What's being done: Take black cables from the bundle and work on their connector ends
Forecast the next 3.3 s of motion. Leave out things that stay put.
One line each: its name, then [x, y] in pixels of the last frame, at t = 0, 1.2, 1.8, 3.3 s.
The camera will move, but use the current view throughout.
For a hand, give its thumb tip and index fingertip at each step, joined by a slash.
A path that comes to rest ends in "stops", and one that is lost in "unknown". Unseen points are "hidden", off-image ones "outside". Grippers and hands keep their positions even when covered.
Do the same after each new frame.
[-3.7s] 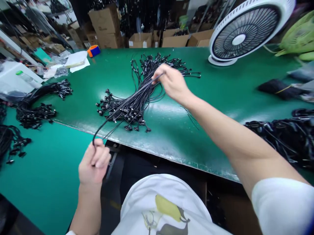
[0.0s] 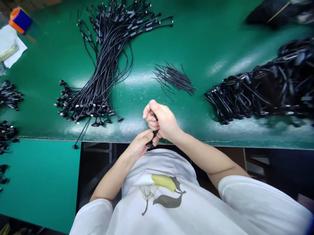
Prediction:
black cable with connectors: [154, 132] [147, 119] [149, 128] [147, 124]
left hand: [156, 134]/[159, 139] [146, 124]/[152, 122] [149, 132]/[146, 139] [147, 136]/[149, 144]
right hand: [149, 100]/[146, 118] [151, 130]/[150, 133] [150, 136]/[147, 134] [149, 122]/[155, 129]

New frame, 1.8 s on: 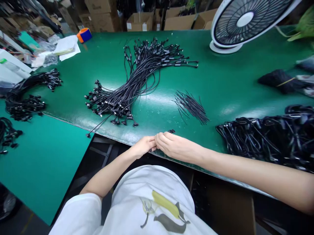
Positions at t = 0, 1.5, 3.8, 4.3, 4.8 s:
black cable with connectors: hidden hidden hidden [109, 82] [92, 53]
left hand: [163, 140]/[157, 146] [162, 142]/[160, 151] [104, 100]/[107, 100] [96, 88]/[100, 91] [24, 117]/[34, 121]
right hand: [163, 144]/[159, 142] [165, 131]/[168, 139] unknown

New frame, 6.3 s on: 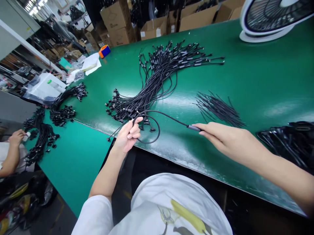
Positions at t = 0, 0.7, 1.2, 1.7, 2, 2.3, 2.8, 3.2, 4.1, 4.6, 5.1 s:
black cable with connectors: [151, 122] [170, 138] [172, 133] [178, 144] [178, 149] [180, 151] [183, 146] [194, 142] [179, 134] [177, 132] [182, 144]
left hand: [135, 122]/[141, 119] [169, 140]/[170, 144] [172, 138]/[170, 140] [177, 147]/[183, 159] [179, 148]/[184, 157] [184, 150]/[186, 158] [180, 146]/[179, 149] [186, 150]/[184, 156] [181, 139]/[182, 135] [175, 137]/[180, 136] [180, 149]/[174, 154]
right hand: [203, 134]/[192, 128] [173, 140]/[176, 143] [186, 122]/[179, 129] [172, 126]/[172, 125] [174, 123]/[173, 125] [177, 125]/[177, 127] [188, 120]/[186, 128] [192, 127]/[188, 132] [204, 128]/[206, 127] [184, 144]/[182, 147] [181, 152]/[178, 150]

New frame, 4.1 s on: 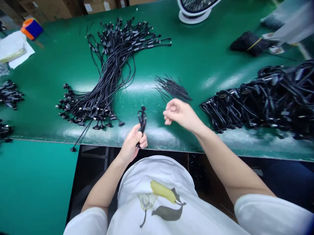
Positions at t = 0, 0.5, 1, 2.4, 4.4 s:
black cable with connectors: [142, 125] [141, 123] [148, 133] [144, 133] hidden
left hand: [143, 131]/[146, 125] [140, 129]/[145, 125] [147, 138]/[144, 144] [139, 135]/[146, 141] [77, 117]/[78, 113]
right hand: [162, 113]/[164, 112] [149, 133]/[148, 135] [148, 142]/[146, 140] [144, 131]/[150, 138] [151, 104]/[150, 101]

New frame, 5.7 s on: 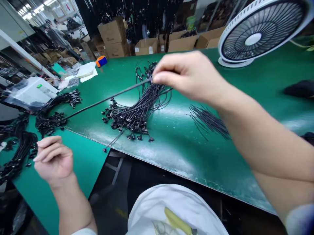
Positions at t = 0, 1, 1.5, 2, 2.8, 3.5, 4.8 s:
black cable with connectors: [130, 89] [160, 147] [167, 155] [175, 155] [184, 159] [184, 175] [192, 163]
left hand: [45, 140]/[44, 145] [141, 144]/[147, 149] [165, 148]/[166, 153] [166, 149]/[168, 158] [177, 160]/[178, 166] [182, 164]/[187, 177] [190, 165]/[191, 174]
right hand: [148, 85]/[149, 88] [196, 137]/[189, 135] [181, 169]/[184, 173] [182, 140]/[180, 151] [190, 137]/[185, 147] [187, 142]/[177, 149] [201, 133]/[184, 140]

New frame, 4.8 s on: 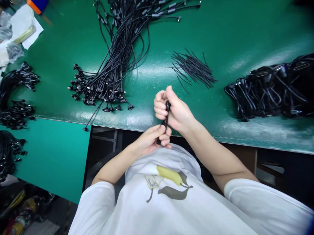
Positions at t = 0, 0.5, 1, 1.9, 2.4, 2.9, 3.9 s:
black cable with connectors: [166, 122] [143, 112] [162, 126] [171, 121] [157, 105] [158, 110] [161, 118]
black twist tie: hidden hidden hidden hidden [181, 87] [155, 115] hidden
left hand: [164, 124]/[166, 132] [153, 117]/[153, 121] [162, 127]/[169, 133] [170, 123]/[172, 131] [156, 108]/[159, 114] [156, 114]/[161, 110] [157, 123]/[161, 124]
right hand: [173, 85]/[157, 99] [152, 120]/[147, 103] [162, 105]/[157, 117] [179, 88]/[163, 103] [189, 92]/[189, 94] [161, 119]/[159, 121] [160, 122]/[163, 123]

